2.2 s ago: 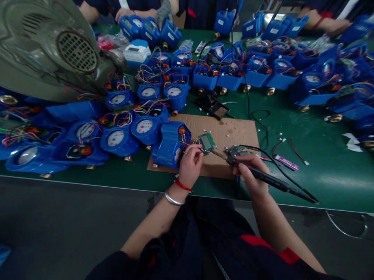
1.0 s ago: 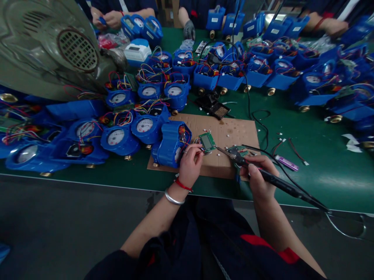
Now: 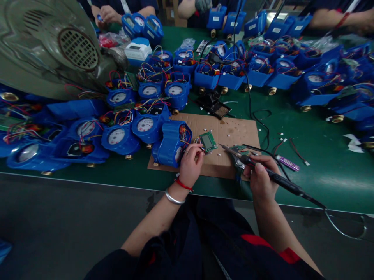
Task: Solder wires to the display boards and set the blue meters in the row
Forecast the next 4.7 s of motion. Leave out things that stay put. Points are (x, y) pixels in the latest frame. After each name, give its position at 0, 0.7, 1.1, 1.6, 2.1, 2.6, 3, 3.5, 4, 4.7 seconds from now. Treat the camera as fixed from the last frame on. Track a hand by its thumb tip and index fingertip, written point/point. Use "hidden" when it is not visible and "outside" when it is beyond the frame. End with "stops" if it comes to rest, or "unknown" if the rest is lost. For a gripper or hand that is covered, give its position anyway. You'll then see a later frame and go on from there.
black soldering iron: (272, 176) (272, 177) (270, 176) (269, 176) (264, 177) (262, 176) stops
left hand: (202, 153)/(203, 155) (201, 152)/(206, 149) (202, 152)/(205, 146) (206, 154)/(205, 154) stops
right hand: (255, 164)/(252, 160) (255, 164)/(251, 160) (253, 165)/(249, 161) (251, 166)/(248, 161) (242, 167)/(240, 162) (241, 166)/(239, 161) (238, 165)/(237, 160) stops

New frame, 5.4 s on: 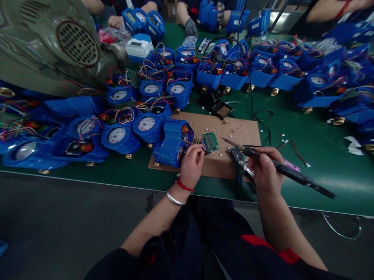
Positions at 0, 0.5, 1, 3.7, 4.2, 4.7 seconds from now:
black soldering iron: (279, 166) (270, 93) (233, 90) hidden hidden hidden
blue water meter: (174, 144) (174, 144) (174, 144) (123, 191) (125, 178) hidden
left hand: (203, 153)/(205, 154) (203, 156)/(207, 153) (177, 185)/(184, 175) (107, 198)/(118, 191) (115, 183)/(118, 177) unknown
right hand: (260, 155)/(256, 152) (255, 88)/(254, 93) (220, 93)/(222, 94) (228, 143)/(224, 142) unknown

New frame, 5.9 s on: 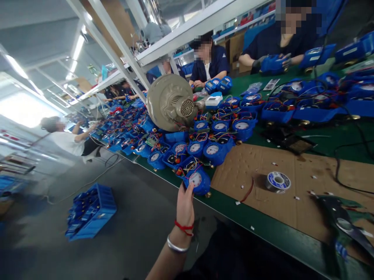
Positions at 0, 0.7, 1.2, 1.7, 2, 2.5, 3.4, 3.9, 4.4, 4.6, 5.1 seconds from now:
green display board: hidden hidden hidden (199, 159) (199, 155) (193, 156) (183, 157) (181, 158) (182, 158) (188, 159) (187, 159)
left hand: (191, 183)/(188, 177) (197, 185)/(183, 173) (206, 186)/(205, 173) (203, 188)/(200, 174) (195, 182)/(190, 169) (205, 161)/(207, 151) (188, 152)/(190, 153) (187, 151)/(185, 154) (188, 152)/(188, 153) (193, 152)/(192, 153) (192, 152)/(192, 153)

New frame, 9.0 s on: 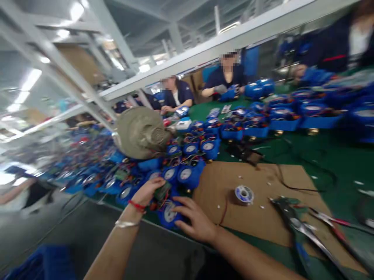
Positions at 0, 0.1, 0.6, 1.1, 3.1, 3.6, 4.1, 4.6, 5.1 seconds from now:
green display board: (162, 191) (161, 191) (159, 194) (168, 227) (179, 205) stops
left hand: (171, 178)/(172, 180) (165, 185)/(163, 187) (164, 184)/(164, 185) (158, 230)/(170, 211) (134, 171)/(132, 171) (124, 178)/(126, 174) (125, 175)/(129, 175) (127, 174)/(129, 175) (128, 173)/(128, 174)

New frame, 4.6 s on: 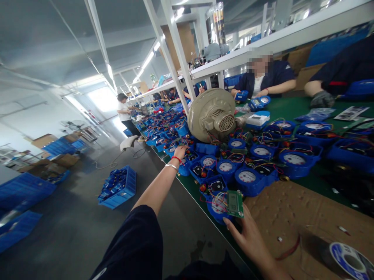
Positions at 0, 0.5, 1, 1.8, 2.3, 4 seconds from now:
left hand: (189, 147)/(190, 148) (191, 147)/(190, 148) (192, 146)/(192, 147) (192, 147)/(191, 148) (190, 148)/(185, 147) (185, 139)/(184, 139)

